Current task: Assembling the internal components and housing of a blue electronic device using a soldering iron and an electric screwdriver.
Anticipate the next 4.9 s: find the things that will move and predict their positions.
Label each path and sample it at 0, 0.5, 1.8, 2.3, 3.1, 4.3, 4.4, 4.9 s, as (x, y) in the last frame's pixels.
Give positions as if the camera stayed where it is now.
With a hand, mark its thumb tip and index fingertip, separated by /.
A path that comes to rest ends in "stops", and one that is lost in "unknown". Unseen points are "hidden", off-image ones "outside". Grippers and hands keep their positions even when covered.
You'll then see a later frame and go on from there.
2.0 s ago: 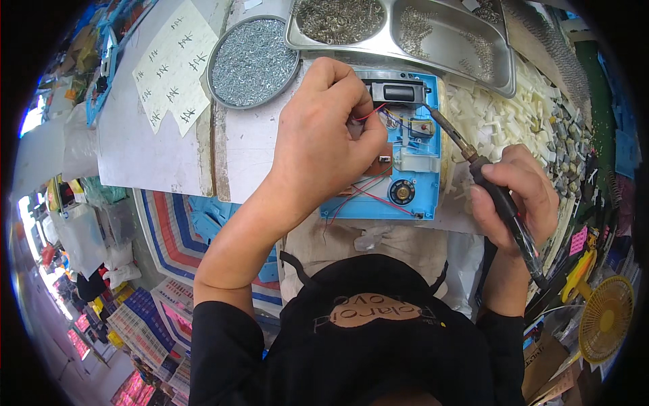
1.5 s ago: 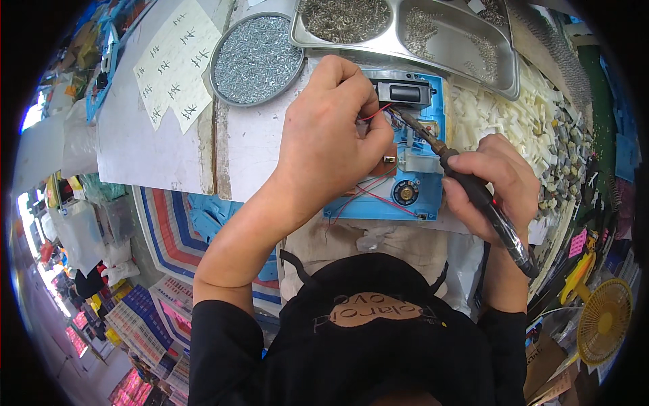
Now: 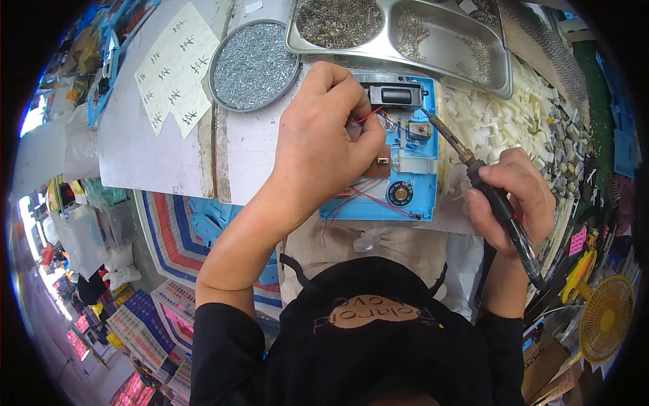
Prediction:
black soldering iron: (487, 185) (504, 187) (525, 184) (517, 191) (477, 233) (494, 229) (494, 229) (488, 231)
left hand: (362, 114)/(356, 113) (375, 124)/(376, 112) (379, 167)/(398, 157) (396, 163)/(399, 152) (387, 180)/(397, 174) (384, 181)/(396, 174) stops
right hand: (469, 188)/(485, 166) (488, 188)/(507, 170) (509, 187)/(529, 167) (500, 192)/(521, 174) (465, 241)/(472, 220) (480, 238)/(492, 215) (481, 238)/(493, 215) (475, 241)/(487, 218)

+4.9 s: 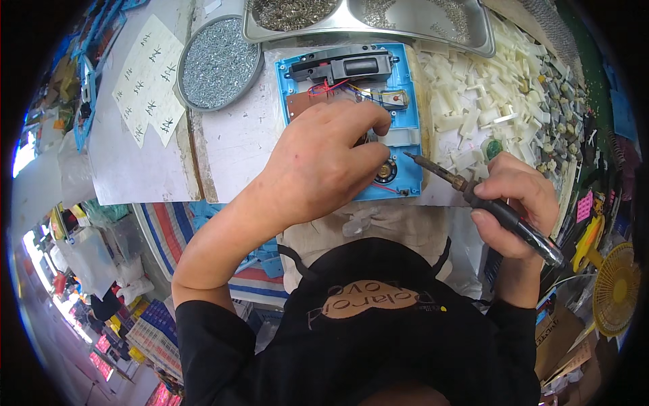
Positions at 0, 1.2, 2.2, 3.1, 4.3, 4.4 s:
black soldering iron: (485, 202) (576, 230) hidden hidden hidden hidden
left hand: (366, 162)/(379, 154) (364, 170)/(376, 158) (334, 165)/(364, 144) (373, 130)/(388, 102) (347, 107)/(353, 92) (350, 108)/(354, 89)
right hand: (471, 214)/(481, 188) (570, 231)/(581, 204) (553, 167)/(554, 148) (412, 97)/(424, 97) (604, 81)/(605, 83) (605, 92)/(605, 93)

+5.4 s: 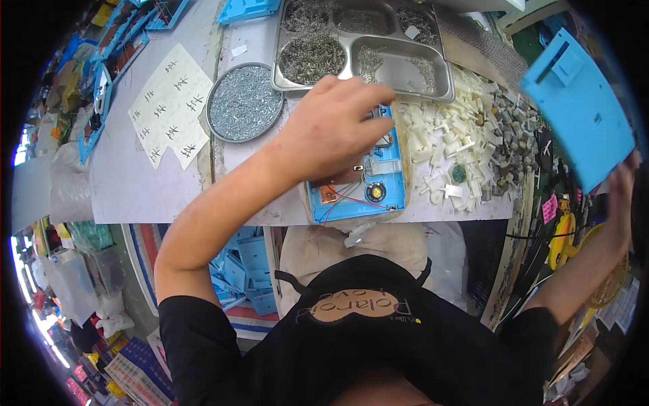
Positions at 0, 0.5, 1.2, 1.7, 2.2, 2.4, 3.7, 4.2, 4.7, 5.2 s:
blue plastic housing cover: hidden (368, 114) (350, 158) (346, 156) (343, 149) (344, 148) (354, 155) (349, 157) stops
left hand: (377, 141)/(387, 127) (346, 147)/(327, 105) (329, 187)/(306, 143) (324, 216)/(306, 197) (327, 221)/(323, 226) (329, 222)/(325, 226) (336, 197)/(351, 170) (248, 124)/(243, 116) (244, 103)/(237, 106) (246, 104)/(241, 103)

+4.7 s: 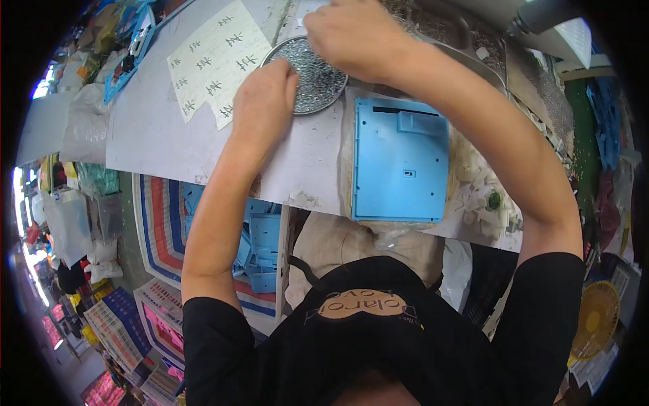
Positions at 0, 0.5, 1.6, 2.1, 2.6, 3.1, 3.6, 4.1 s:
left hand: (294, 79)/(286, 80) (296, 80)/(289, 79) (372, 125)/(352, 125) (290, 89)/(283, 91) (296, 84)/(291, 85) (415, 196)/(422, 188) (405, 197)/(414, 185) (292, 76)/(283, 77)
right hand: (325, 46)/(331, 45) (439, 107)/(446, 105) (320, 56)/(324, 53) (303, 53)/(305, 50) (344, 52)/(347, 42) (440, 163)/(438, 154) (485, 132)/(484, 120) outside

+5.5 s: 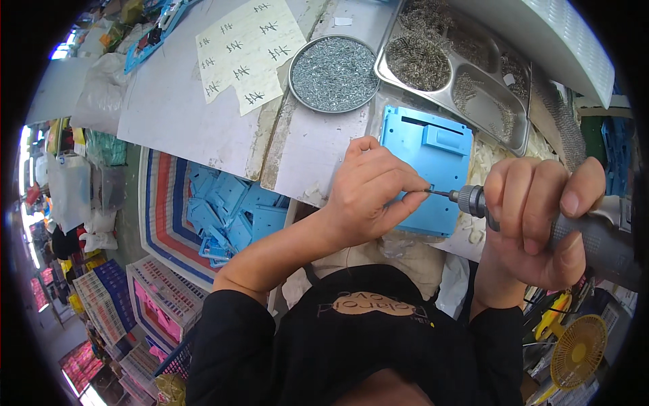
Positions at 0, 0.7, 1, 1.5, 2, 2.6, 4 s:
gray electric screwdriver: (573, 228) (575, 239) (555, 286) (533, 309) (537, 290) (556, 231) (584, 226)
left hand: (414, 190)/(419, 187) (325, 53)/(319, 52) (333, 56)/(320, 64) (413, 208)/(403, 207) (416, 210)/(405, 207) (415, 209)/(403, 204) (425, 196)/(434, 191)
right hand: (570, 254)/(572, 202) (568, 262)/(572, 212) (527, 296)/(543, 259) (470, 278)/(491, 270) (462, 247)/(484, 246) (485, 207)/(503, 202) (562, 249)/(562, 206)

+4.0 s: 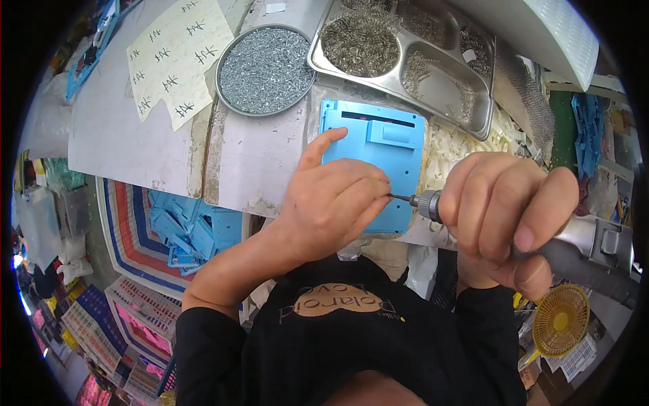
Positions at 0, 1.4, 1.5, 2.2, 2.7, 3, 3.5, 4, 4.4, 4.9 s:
gray electric screwdriver: (558, 244) (450, 51) (450, 55) (495, 65) (422, 34) (455, 59) (459, 135) (412, 249) (402, 249) (395, 334)
left hand: (374, 196)/(384, 192) (351, 177)/(348, 169) (347, 173)/(346, 164) (289, 103)/(280, 89) (274, 88)/(270, 86) (277, 85)/(271, 91) (319, 154)/(318, 147) (275, 102)/(270, 94) (266, 68)/(262, 70) (316, 204)/(313, 200)
right hand: (525, 295)/(532, 239) (413, 70)/(378, 43) (449, 88)/(409, 52) (450, 79)/(416, 49) (323, 50)/(347, 55) (358, 65)/(381, 76) (384, 155)/(359, 97) (357, 258)/(356, 194) (291, 246)/(319, 223) (355, 341)/(360, 269)

